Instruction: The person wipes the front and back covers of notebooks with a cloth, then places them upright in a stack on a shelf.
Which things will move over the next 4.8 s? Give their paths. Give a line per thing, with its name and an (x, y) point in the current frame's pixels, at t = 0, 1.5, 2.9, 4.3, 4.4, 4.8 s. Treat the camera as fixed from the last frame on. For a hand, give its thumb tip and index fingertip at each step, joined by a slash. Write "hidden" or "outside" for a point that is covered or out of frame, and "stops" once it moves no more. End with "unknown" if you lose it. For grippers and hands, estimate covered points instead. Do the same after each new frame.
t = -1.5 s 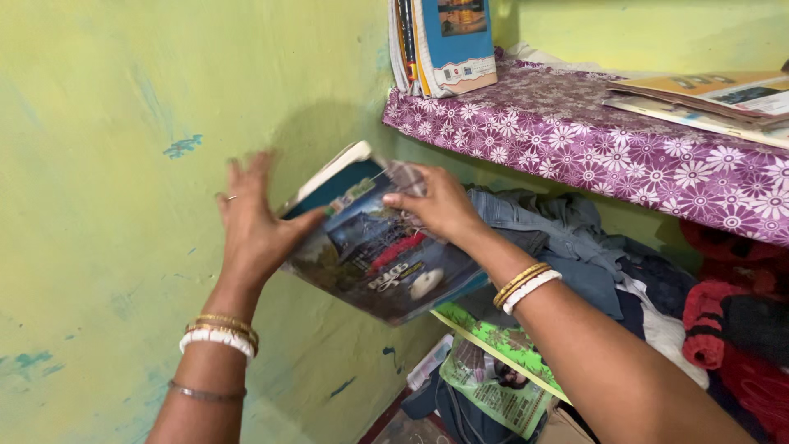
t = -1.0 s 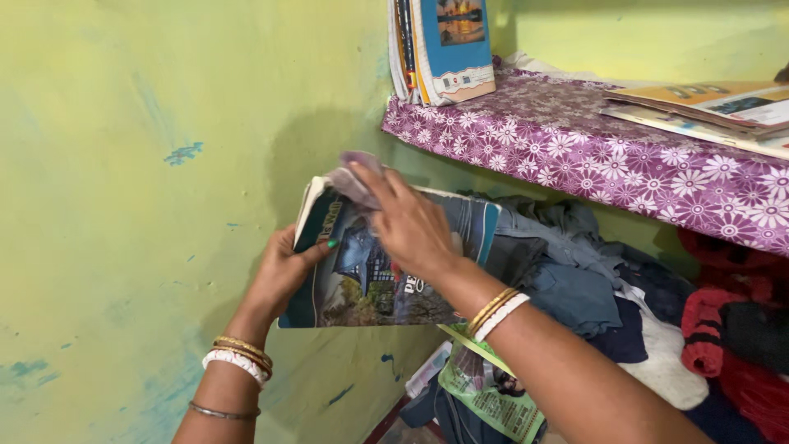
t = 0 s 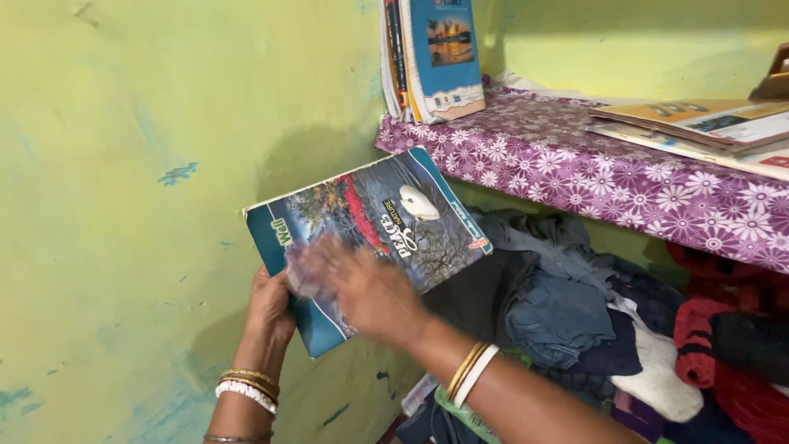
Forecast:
teal notebooks with swan picture cover: (364, 244) (370, 288) (388, 312) (385, 297) (382, 296) (348, 279)
small purple checked cloth: (308, 268) (444, 209) (438, 198) (343, 277) (368, 259) (362, 324)
left hand: (296, 255)/(299, 251) (329, 270)/(331, 264) (354, 261)/(363, 259) (347, 311)/(344, 290) (350, 306)/(346, 296) (331, 302)/(319, 282)
right hand: (349, 295)/(314, 258) (447, 223)/(443, 197) (456, 212)/(443, 179) (359, 299)/(353, 266) (383, 293)/(378, 268) (400, 350)/(372, 318)

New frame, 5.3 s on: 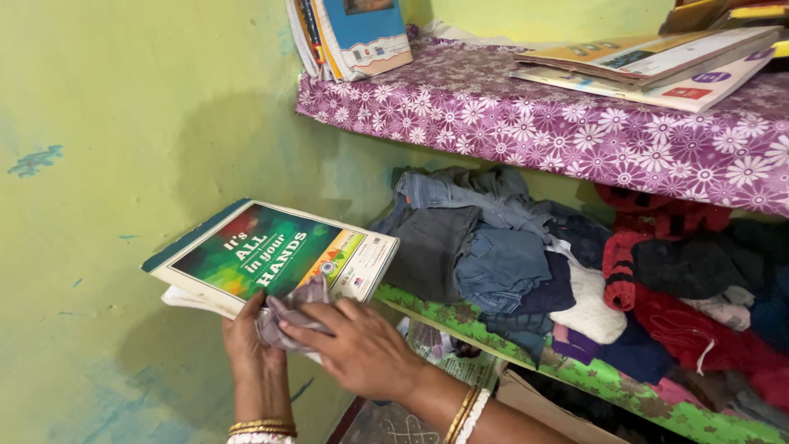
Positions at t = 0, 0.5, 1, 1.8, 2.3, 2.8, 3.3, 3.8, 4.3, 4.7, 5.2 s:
teal notebooks with swan picture cover: (271, 265) (306, 252) (302, 250) (315, 299) (298, 293) (303, 288) (306, 270) (278, 256) (303, 290) (315, 303) (326, 292)
small purple checked cloth: (291, 314) (263, 268) (376, 212) (332, 194) (402, 168) (416, 157) (428, 180) (416, 224) (336, 190) (328, 224) (311, 251)
left hand: (261, 289)/(245, 273) (277, 276)/(266, 260) (266, 289)/(263, 271) (267, 279)/(264, 267) (227, 293)/(220, 284) (228, 295)/(222, 284) (229, 285)/(224, 276) (207, 279)/(199, 271) (247, 272)/(241, 261) (274, 271)/(274, 260) (279, 238)/(221, 271)
right hand: (334, 348)/(298, 317) (309, 285)/(280, 261) (350, 211)/(351, 205) (326, 222)/(327, 189) (385, 196)/(388, 140) (408, 180)/(427, 141) (420, 197)/(421, 149) (417, 239)/(410, 208) (351, 225)/(329, 182) (339, 240)/(327, 210) (312, 270)/(314, 247)

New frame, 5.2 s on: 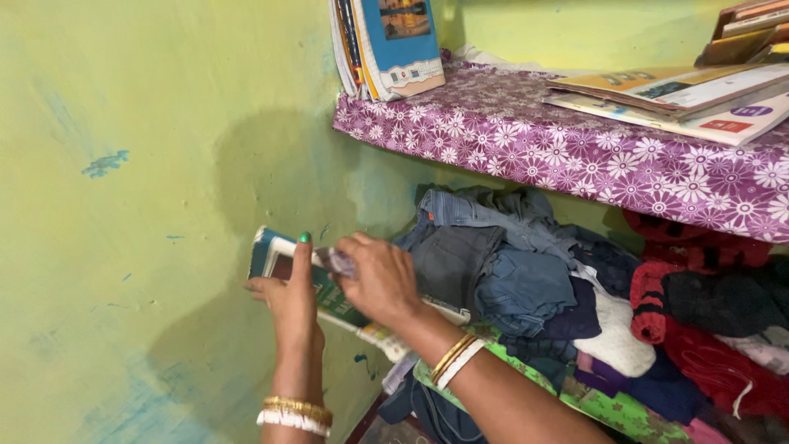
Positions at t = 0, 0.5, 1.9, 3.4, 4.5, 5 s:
teal notebooks with swan picture cover: (345, 302) (337, 300) (332, 321) (323, 250) (346, 243) (322, 253)
small purple checked cloth: (335, 260) (344, 210) (407, 252) (318, 290) (293, 217) (407, 234)
left hand: (302, 247)/(244, 276) (283, 285)/(273, 271) (267, 285)/(278, 278) (301, 273)/(293, 255) (308, 257)/(302, 227) (276, 273)/(275, 249)
right hand: (335, 279)/(338, 257) (344, 228)/(341, 195) (380, 241)/(375, 232) (344, 331)/(322, 292) (329, 247)/(307, 209) (414, 200)/(386, 216)

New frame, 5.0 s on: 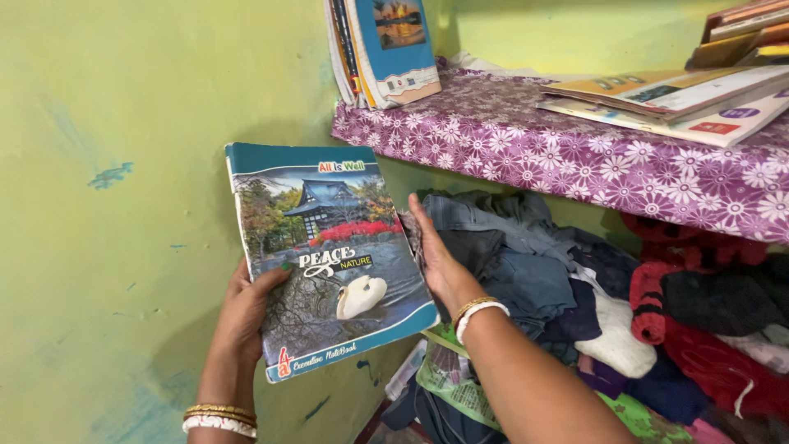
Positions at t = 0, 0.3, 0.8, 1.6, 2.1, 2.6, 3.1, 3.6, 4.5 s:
teal notebooks with swan picture cover: (328, 253) (328, 269) (324, 303) (339, 309) (327, 304) (337, 300) (327, 307) (325, 289) (287, 268)
small purple checked cloth: (411, 234) (408, 243) (415, 196) (311, 229) (390, 245) (310, 243) (384, 200) (302, 232) (323, 257)
left hand: (284, 272)/(283, 250) (272, 265)/(278, 256) (289, 284)/(289, 271) (302, 291)/(303, 281) (273, 302)/(264, 284) (281, 307)/(280, 295) (254, 318)/(253, 303) (257, 317)/(252, 305) (251, 313)/(238, 303)
right hand: (416, 201)/(389, 217) (389, 243)/(387, 243) (414, 210)/(424, 185) (325, 246)/(299, 220) (364, 243)/(369, 228) (304, 267)/(306, 235) (391, 220)/(378, 199) (321, 252)/(284, 222) (335, 287)/(311, 258)

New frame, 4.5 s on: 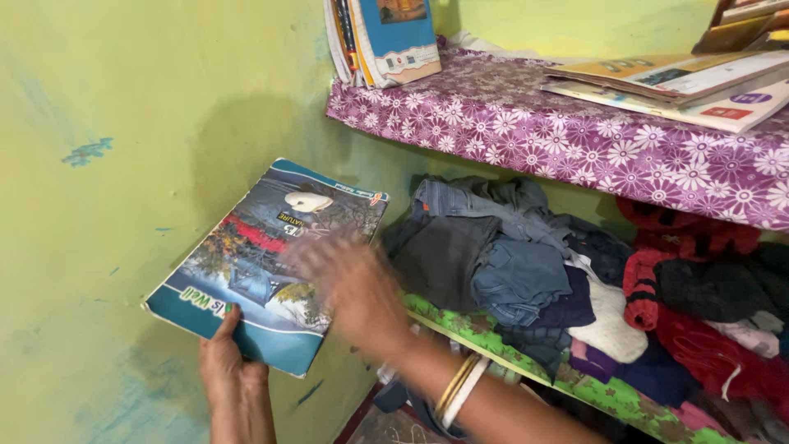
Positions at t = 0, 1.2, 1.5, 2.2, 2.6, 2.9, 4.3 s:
teal notebooks with swan picture cover: (274, 261) (317, 284) (339, 303) (329, 298) (324, 314) (315, 327) (334, 297)
small purple checked cloth: (314, 253) (234, 214) (407, 207) (377, 261) (398, 262) (288, 214) (415, 261)
left hand: (235, 309)/(221, 298) (271, 294)/(267, 284) (291, 303)/(291, 288) (258, 288)/(172, 257) (273, 296)/(268, 282) (283, 299)/(280, 286) (289, 317)/(284, 298)
right hand: (327, 284)/(301, 254) (275, 253)/(242, 206) (404, 231)/(402, 201) (348, 256)/(354, 232) (380, 243)/(377, 232) (308, 258)/(285, 220) (391, 250)/(389, 245)

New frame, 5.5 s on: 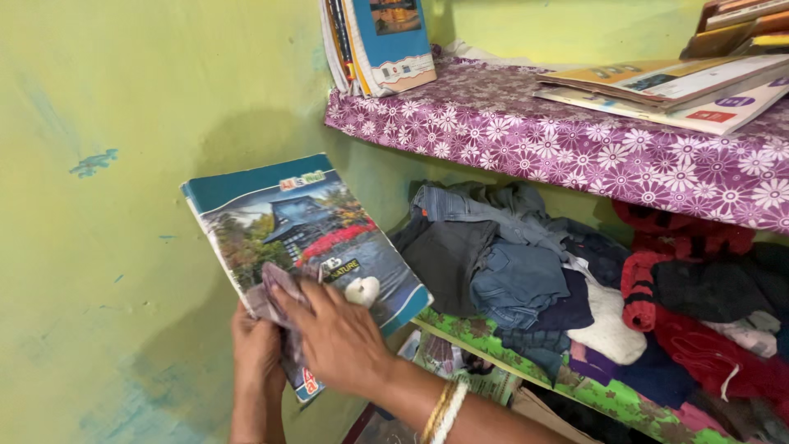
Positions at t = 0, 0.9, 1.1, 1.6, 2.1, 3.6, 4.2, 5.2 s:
teal notebooks with swan picture cover: (306, 261) (278, 264) (319, 260) (312, 273) (320, 325) (326, 303) (314, 296) (283, 251)
small purple checked cloth: (277, 296) (407, 219) (266, 266) (398, 241) (397, 193) (371, 230) (351, 207) (298, 238)
left hand: (278, 295)/(273, 282) (265, 295)/(252, 279) (294, 288)/(292, 276) (274, 293)/(271, 275) (291, 298)/(290, 285) (248, 289)/(162, 254) (256, 309)/(254, 295) (233, 296)/(225, 285)
right hand: (310, 337)/(282, 288) (398, 245)/(389, 215) (312, 296)/(276, 260) (375, 232)/(373, 228) (387, 207)/(390, 191) (341, 240)/(347, 224) (382, 227)/(360, 199) (319, 270)/(289, 228)

